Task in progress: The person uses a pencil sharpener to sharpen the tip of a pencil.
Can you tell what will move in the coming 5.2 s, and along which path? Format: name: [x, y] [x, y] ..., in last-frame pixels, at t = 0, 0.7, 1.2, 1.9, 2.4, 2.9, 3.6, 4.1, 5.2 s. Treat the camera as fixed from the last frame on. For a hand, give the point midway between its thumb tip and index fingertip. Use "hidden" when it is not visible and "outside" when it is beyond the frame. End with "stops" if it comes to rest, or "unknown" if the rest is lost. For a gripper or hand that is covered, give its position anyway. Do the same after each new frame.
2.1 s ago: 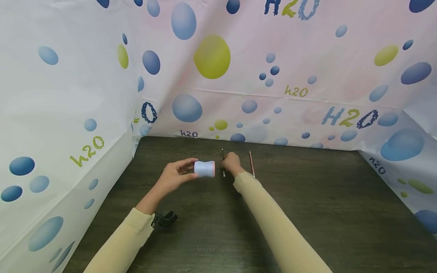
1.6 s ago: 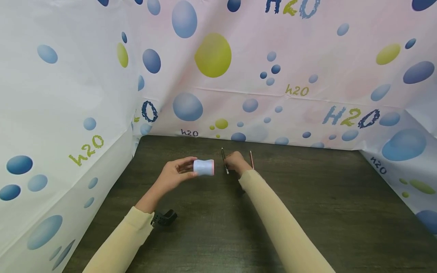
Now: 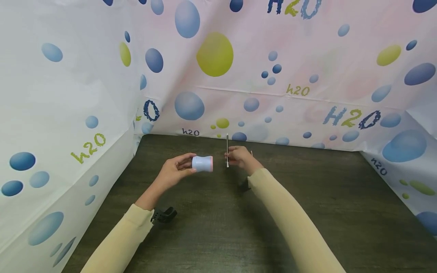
light blue pencil sharpener with pink end: [203, 164] [202, 161] [201, 161] [202, 159] [200, 158] [206, 159] [210, 161] [213, 163] [216, 171]
black and silver pencil: [227, 150] [229, 145] [232, 145] [238, 152] [239, 159] [245, 161] [242, 168] [238, 169] [236, 171]
right hand: [228, 152] [229, 146] [231, 146] [237, 153] [241, 162] [248, 166] [248, 171] [248, 174] [238, 173]

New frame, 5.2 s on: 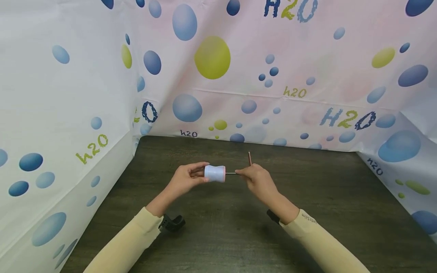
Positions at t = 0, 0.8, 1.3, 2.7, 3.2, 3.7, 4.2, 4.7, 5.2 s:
light blue pencil sharpener with pink end: [215, 174] [218, 182] [223, 176] [223, 178] [222, 180] [223, 186] [223, 180] stops
black and silver pencil: [235, 174] [239, 186] [243, 176] [243, 180] [240, 182] [243, 191] [242, 180] [241, 181] [245, 183]
left hand: [207, 172] [210, 180] [209, 170] [214, 173] [214, 180] [216, 185] [211, 175] [214, 179] [216, 173]
right hand: [237, 175] [239, 186] [245, 179] [245, 182] [249, 182] [245, 191] [247, 181] [246, 184] [246, 185]

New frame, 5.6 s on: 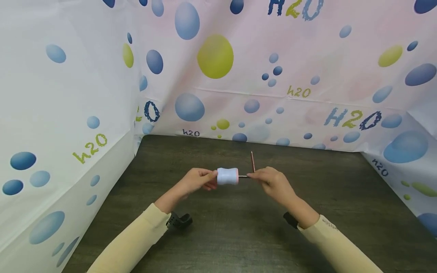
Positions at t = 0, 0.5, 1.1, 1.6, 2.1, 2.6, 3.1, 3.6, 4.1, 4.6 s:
light blue pencil sharpener with pink end: [228, 176] [226, 180] [229, 180] [229, 177] [227, 186] [229, 175] [226, 179] [229, 183] [230, 172] [227, 180]
black and silver pencil: [247, 177] [244, 181] [247, 181] [247, 179] [246, 191] [248, 177] [243, 180] [246, 187] [248, 174] [243, 181]
left hand: [218, 174] [218, 178] [219, 175] [220, 179] [218, 184] [217, 171] [217, 178] [221, 181] [217, 172] [218, 179]
right hand: [252, 178] [248, 184] [251, 183] [253, 181] [247, 191] [251, 181] [249, 182] [248, 187] [251, 177] [249, 183]

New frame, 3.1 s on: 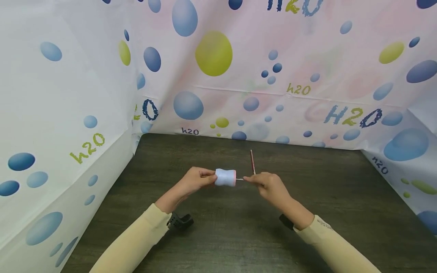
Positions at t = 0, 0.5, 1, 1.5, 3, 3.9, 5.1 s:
light blue pencil sharpener with pink end: [225, 177] [228, 181] [230, 170] [226, 179] [232, 184] [230, 181] [229, 175]
black and silver pencil: [242, 179] [246, 186] [247, 173] [242, 180] [251, 189] [246, 181] [245, 176]
left hand: [216, 176] [220, 180] [216, 171] [218, 177] [225, 182] [221, 180] [220, 173]
right hand: [249, 180] [247, 186] [251, 176] [248, 181] [251, 189] [251, 182] [251, 176]

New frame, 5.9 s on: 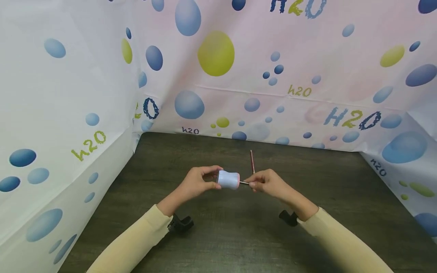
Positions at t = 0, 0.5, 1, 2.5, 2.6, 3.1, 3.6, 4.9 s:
light blue pencil sharpener with pink end: [229, 180] [232, 169] [228, 176] [229, 176] [230, 177] [229, 174] [228, 176] [230, 177]
black and silver pencil: [246, 183] [250, 175] [243, 178] [246, 180] [247, 182] [247, 177] stops
left hand: [222, 178] [219, 158] [219, 177] stops
right hand: [247, 185] [251, 177] [251, 178] [248, 181] [248, 183] [247, 178] [250, 176] [251, 177]

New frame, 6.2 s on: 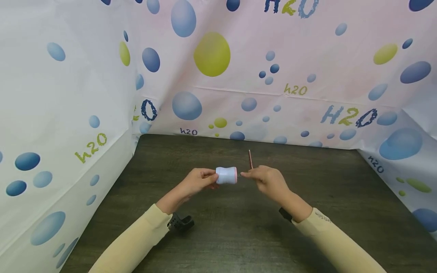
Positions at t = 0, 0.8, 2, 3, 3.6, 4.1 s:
light blue pencil sharpener with pink end: [227, 175] [231, 175] [230, 173] [228, 180] [229, 182] [232, 189]
black and silver pencil: [241, 175] [247, 176] [246, 175] [245, 183] [243, 182] [247, 192]
left hand: [219, 176] [217, 170] [221, 170] [224, 180] [220, 182] [225, 190]
right hand: [249, 175] [249, 179] [247, 177] [245, 184] [249, 182] [248, 191]

